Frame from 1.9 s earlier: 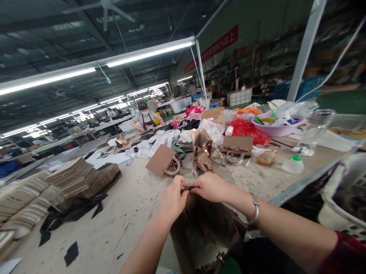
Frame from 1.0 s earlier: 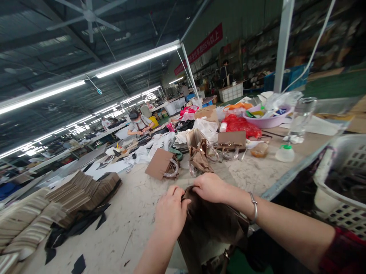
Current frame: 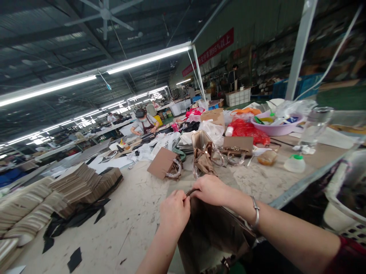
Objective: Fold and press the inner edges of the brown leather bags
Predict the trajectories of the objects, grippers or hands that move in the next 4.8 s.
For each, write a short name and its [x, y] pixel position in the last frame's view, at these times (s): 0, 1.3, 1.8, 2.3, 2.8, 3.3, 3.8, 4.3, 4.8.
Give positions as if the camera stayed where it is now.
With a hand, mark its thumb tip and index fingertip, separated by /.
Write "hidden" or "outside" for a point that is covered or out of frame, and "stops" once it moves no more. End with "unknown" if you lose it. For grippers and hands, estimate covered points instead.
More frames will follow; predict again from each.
open brown leather handbag: [210, 234] [199, 241] [198, 240] [194, 240] [196, 237] [198, 238] [191, 236] [190, 238] [194, 238]
left hand: [186, 197]/[184, 202] [187, 197]/[187, 196] [186, 198]/[187, 202] [185, 198]/[189, 194] [185, 194]/[186, 198] [185, 193]/[186, 197] [183, 200]/[179, 188] [182, 196]/[184, 197] [180, 196]/[182, 197]
right hand: [194, 194]/[196, 195] [201, 197]/[205, 195] [198, 193]/[200, 195] [196, 193]/[196, 193] [196, 192]/[198, 194] [196, 190]/[197, 193] [191, 191]/[191, 192] [193, 191]/[194, 193] [195, 191]/[194, 194]

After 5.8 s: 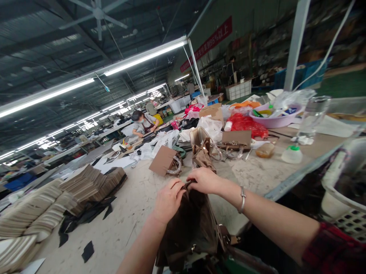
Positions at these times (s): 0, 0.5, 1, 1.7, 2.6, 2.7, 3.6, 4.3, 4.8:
open brown leather handbag: [192, 228] [199, 229] [205, 227] [203, 227] [202, 225] [202, 225] [195, 227] [197, 227] [194, 229]
left hand: [183, 189]/[185, 186] [188, 189]/[188, 193] [190, 193]/[192, 197] [183, 187]/[185, 190] [182, 185]/[182, 189] [182, 186]/[182, 189] [181, 189]/[182, 190] [179, 187]/[180, 189] [179, 191]/[176, 182]
right hand: [191, 186]/[188, 183] [195, 190]/[191, 182] [200, 188]/[195, 183] [194, 186]/[191, 183] [192, 183]/[193, 183] [190, 186]/[192, 183] [187, 183]/[189, 185] [186, 184]/[191, 186] [184, 184]/[187, 185]

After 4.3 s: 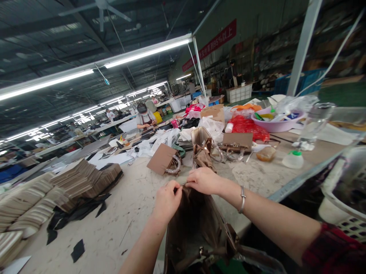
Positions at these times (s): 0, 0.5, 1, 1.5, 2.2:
left hand: [179, 187]/[180, 190] [179, 192]/[176, 182] [178, 188]/[181, 189] [180, 189]/[182, 185] [186, 186]/[188, 189]
right hand: [187, 184]/[192, 186] [185, 185]/[188, 186] [185, 185]/[187, 185] [190, 184]/[192, 187] [205, 186]/[199, 178]

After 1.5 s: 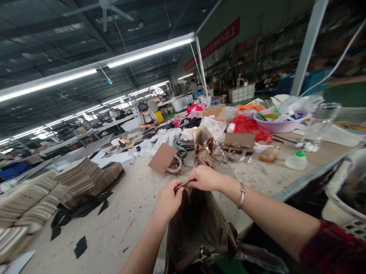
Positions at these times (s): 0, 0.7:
right hand: [191, 183]/[193, 186] [207, 186]/[201, 178]

